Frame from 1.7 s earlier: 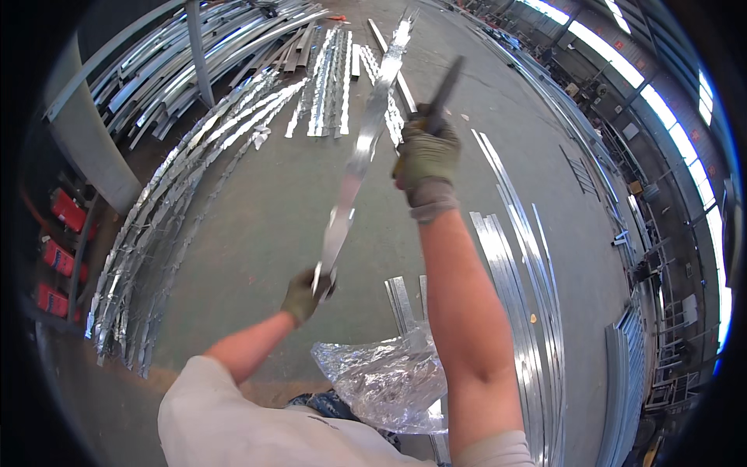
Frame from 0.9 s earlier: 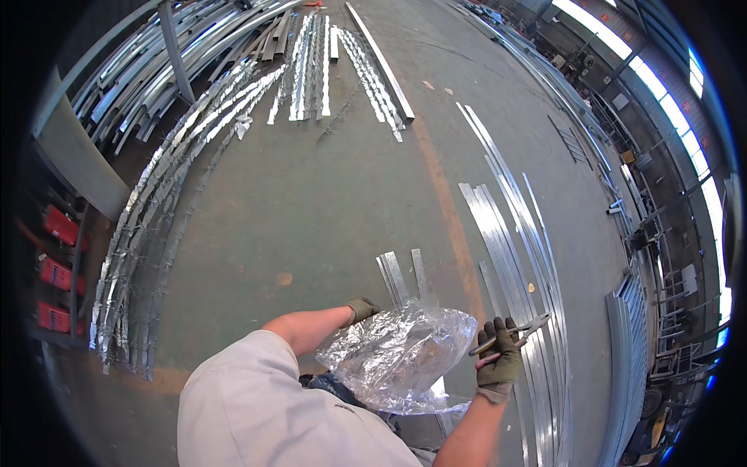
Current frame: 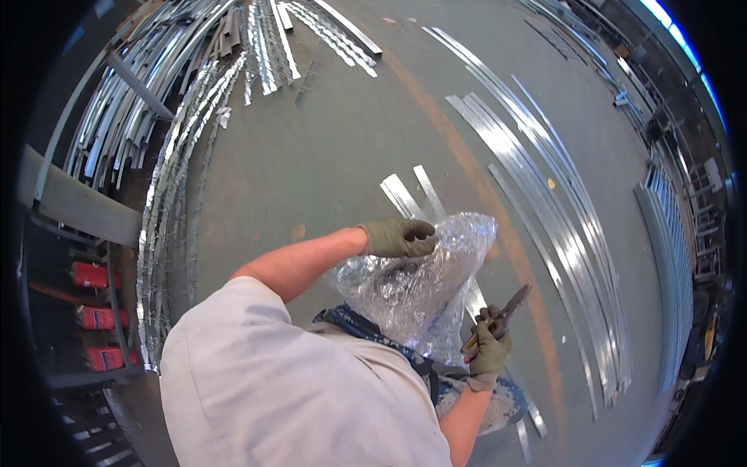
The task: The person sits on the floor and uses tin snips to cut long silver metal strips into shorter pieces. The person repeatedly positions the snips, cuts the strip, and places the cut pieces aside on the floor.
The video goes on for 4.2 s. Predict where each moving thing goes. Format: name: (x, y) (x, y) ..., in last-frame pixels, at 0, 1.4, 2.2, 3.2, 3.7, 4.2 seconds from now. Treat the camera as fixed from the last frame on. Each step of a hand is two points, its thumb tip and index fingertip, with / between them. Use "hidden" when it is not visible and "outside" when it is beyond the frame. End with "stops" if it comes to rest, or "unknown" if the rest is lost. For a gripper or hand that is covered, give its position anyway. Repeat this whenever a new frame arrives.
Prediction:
tin snips with red and yellow handles: (500, 319) (499, 339) (503, 344) (504, 343) (524, 351) (517, 373)
wide flat silver metal strip: hidden hidden hidden (479, 269) (571, 257) (514, 253)
left hand: (431, 249)/(428, 231) (450, 253)/(473, 225) (441, 267)/(443, 258) (477, 247)/(478, 242) (569, 244)/(572, 223) (522, 254)/(507, 222)
right hand: (480, 323)/(490, 308) (480, 339)/(490, 327) (488, 341)/(491, 336) (489, 338)/(490, 333) (524, 342)/(529, 337) (522, 367)/(529, 357)

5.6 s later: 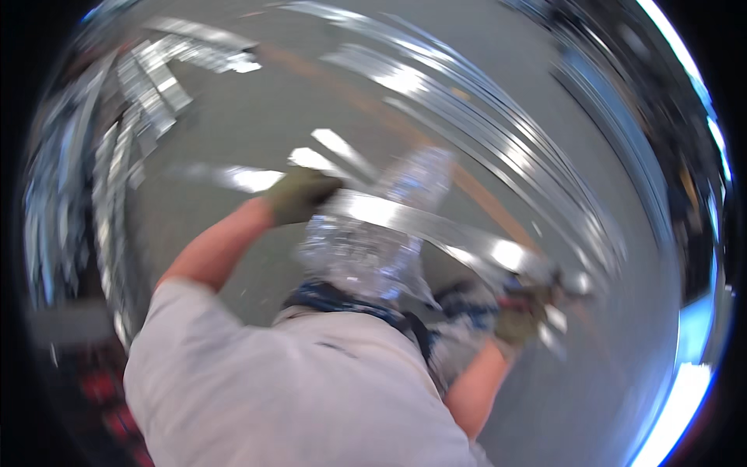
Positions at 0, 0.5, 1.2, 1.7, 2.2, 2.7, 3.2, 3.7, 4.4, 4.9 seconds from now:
tin snips with red and yellow handles: (531, 290) (499, 269) (395, 228) (399, 224) (428, 257) (501, 310) (532, 320) (542, 314) (544, 313) (549, 312)
wide flat silver metal strip: (379, 212) (388, 222) (410, 241) (432, 241) (445, 246) (448, 229) (437, 228) stops
left hand: (325, 202)/(341, 194) (248, 176)/(263, 162) (258, 200)/(277, 179) (407, 201)/(425, 189) (453, 262)/(459, 246) (446, 249)/(447, 233) (430, 245)/(431, 223) (434, 246)/(432, 235) stops
right hand: (539, 290)/(554, 270) (473, 261)/(481, 242) (367, 245)/(371, 228) (374, 240)/(376, 227) (402, 275)/(402, 263) (481, 311)/(473, 302) (518, 323)/(516, 322) (531, 324)/(533, 316) (534, 326)/(539, 318) (539, 326)/(540, 320)

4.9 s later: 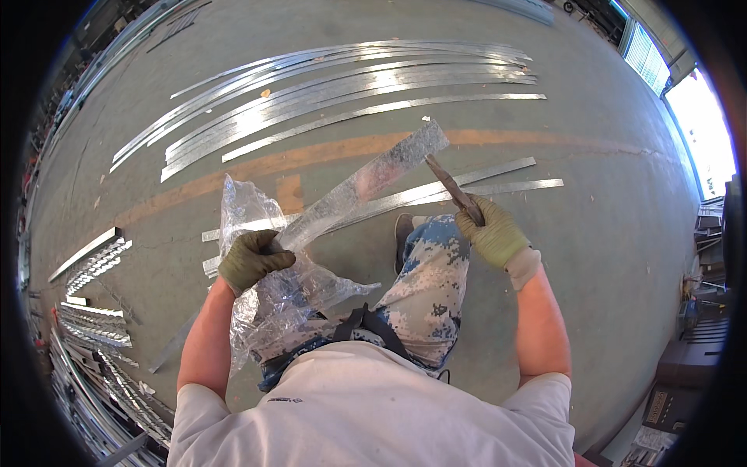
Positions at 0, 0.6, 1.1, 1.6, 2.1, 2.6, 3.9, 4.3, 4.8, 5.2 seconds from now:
tin snips with red and yellow handles: (456, 193) (465, 191) (464, 193) (465, 208) (466, 216) (451, 212) (453, 200) (458, 192) (463, 184) (458, 214)
right hand: (458, 217)/(459, 207) (466, 214)/(468, 216) (465, 218)/(467, 221) (466, 232)/(457, 235) (472, 243)/(453, 253) (447, 233)/(427, 231) (441, 218)/(440, 216) (448, 212)/(449, 204) (460, 206)/(468, 190) (445, 228)/(443, 221)

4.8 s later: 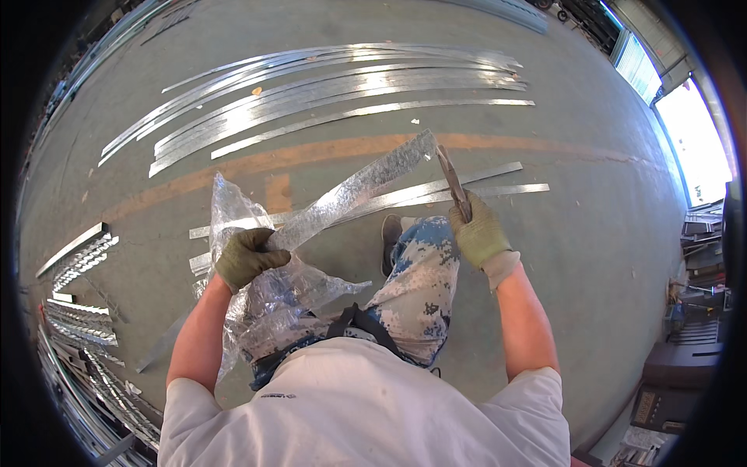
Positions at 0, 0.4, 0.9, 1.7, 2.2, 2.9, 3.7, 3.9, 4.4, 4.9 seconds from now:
tin snips with red and yellow handles: (455, 187) (450, 215) (418, 250) (388, 239) (388, 236) (394, 239) (390, 249) (390, 248) (386, 249) (388, 243)
left hand: (286, 257)/(284, 245) (288, 260)/(284, 242) (289, 257)/(276, 232) (289, 256)/(279, 232) (290, 257)/(284, 233) (290, 261)/(278, 237) (285, 262)/(280, 247) (286, 261)/(280, 252) (282, 261)/(274, 253) (286, 260)/(282, 239)
right hand: (452, 208)/(460, 192) (437, 229)/(435, 222) (406, 266)/(399, 244) (381, 271)/(387, 251) (386, 263)/(394, 245) (392, 264)/(394, 255) (394, 273)/(379, 276) (392, 270)/(374, 273) (381, 271)/(372, 269) (382, 268)/(375, 260)

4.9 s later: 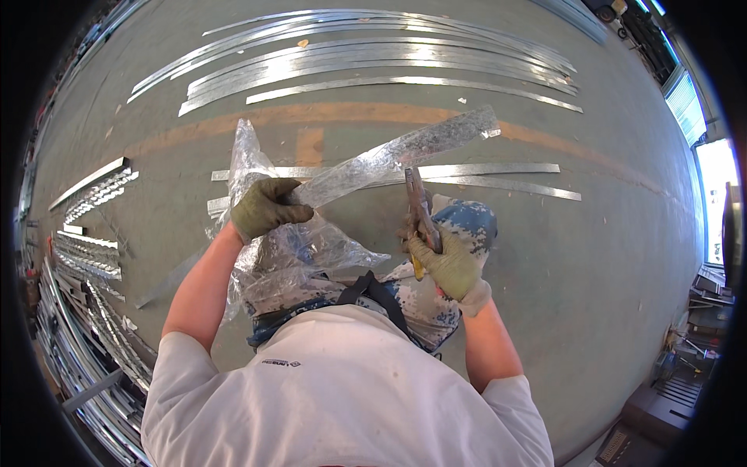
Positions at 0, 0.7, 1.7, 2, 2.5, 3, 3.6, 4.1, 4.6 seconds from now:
tin snips with red and yellow handles: (420, 216) (424, 218) (432, 190) (431, 186) (434, 187) (384, 225) (362, 226) stops
wide flat silver metal strip: (306, 194) (307, 194) (316, 182) (310, 184) (306, 183) (301, 188) (288, 195) (286, 200) (287, 201)
left hand: (309, 215)/(309, 192) (312, 214)/(312, 190) (331, 198)/(327, 177) (336, 195)/(334, 178) (330, 193)/(328, 173) (326, 198)/(318, 173) (323, 198)/(326, 177) (326, 199)/(329, 176) (327, 189)/(327, 175)
right hand: (409, 241)/(403, 231) (408, 247)/(409, 214) (426, 224)/(451, 193) (421, 213)/(446, 198) (428, 212)/(451, 188) (370, 245)/(374, 240) (354, 251)/(364, 234) (351, 251)/(363, 235) (354, 253)/(369, 238)

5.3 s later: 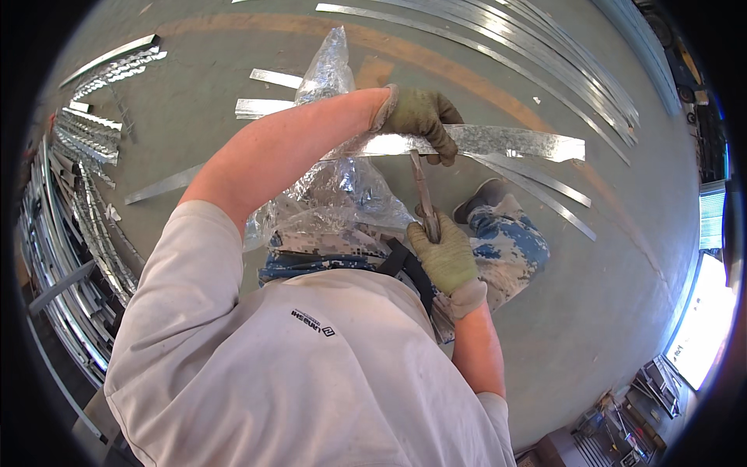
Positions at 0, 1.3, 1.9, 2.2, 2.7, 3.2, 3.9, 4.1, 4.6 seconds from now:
tin snips with red and yellow handles: (425, 198) (419, 207) (440, 203) (444, 195) (446, 195) (442, 199) (452, 191) (455, 188) (456, 175)
wide flat silver metal strip: (373, 145) (385, 142) (372, 134) (372, 134) (374, 135) (372, 136) (383, 135) (381, 133) (378, 126)
left hand: (455, 160)/(455, 153) (455, 159)/(456, 153) (409, 150)/(434, 125) (419, 152)/(439, 124) (423, 153)/(436, 122) (424, 156)/(436, 124) (435, 157)/(448, 130) (441, 151)/(452, 127) (443, 146)/(450, 122)
right hand: (411, 226)/(423, 210) (414, 235)/(389, 225) (420, 229)/(420, 224) (425, 223)/(429, 211) (425, 218)/(433, 212) (415, 230)/(427, 201) (431, 222)/(465, 199) (436, 224)/(475, 198) (442, 207)/(476, 192)

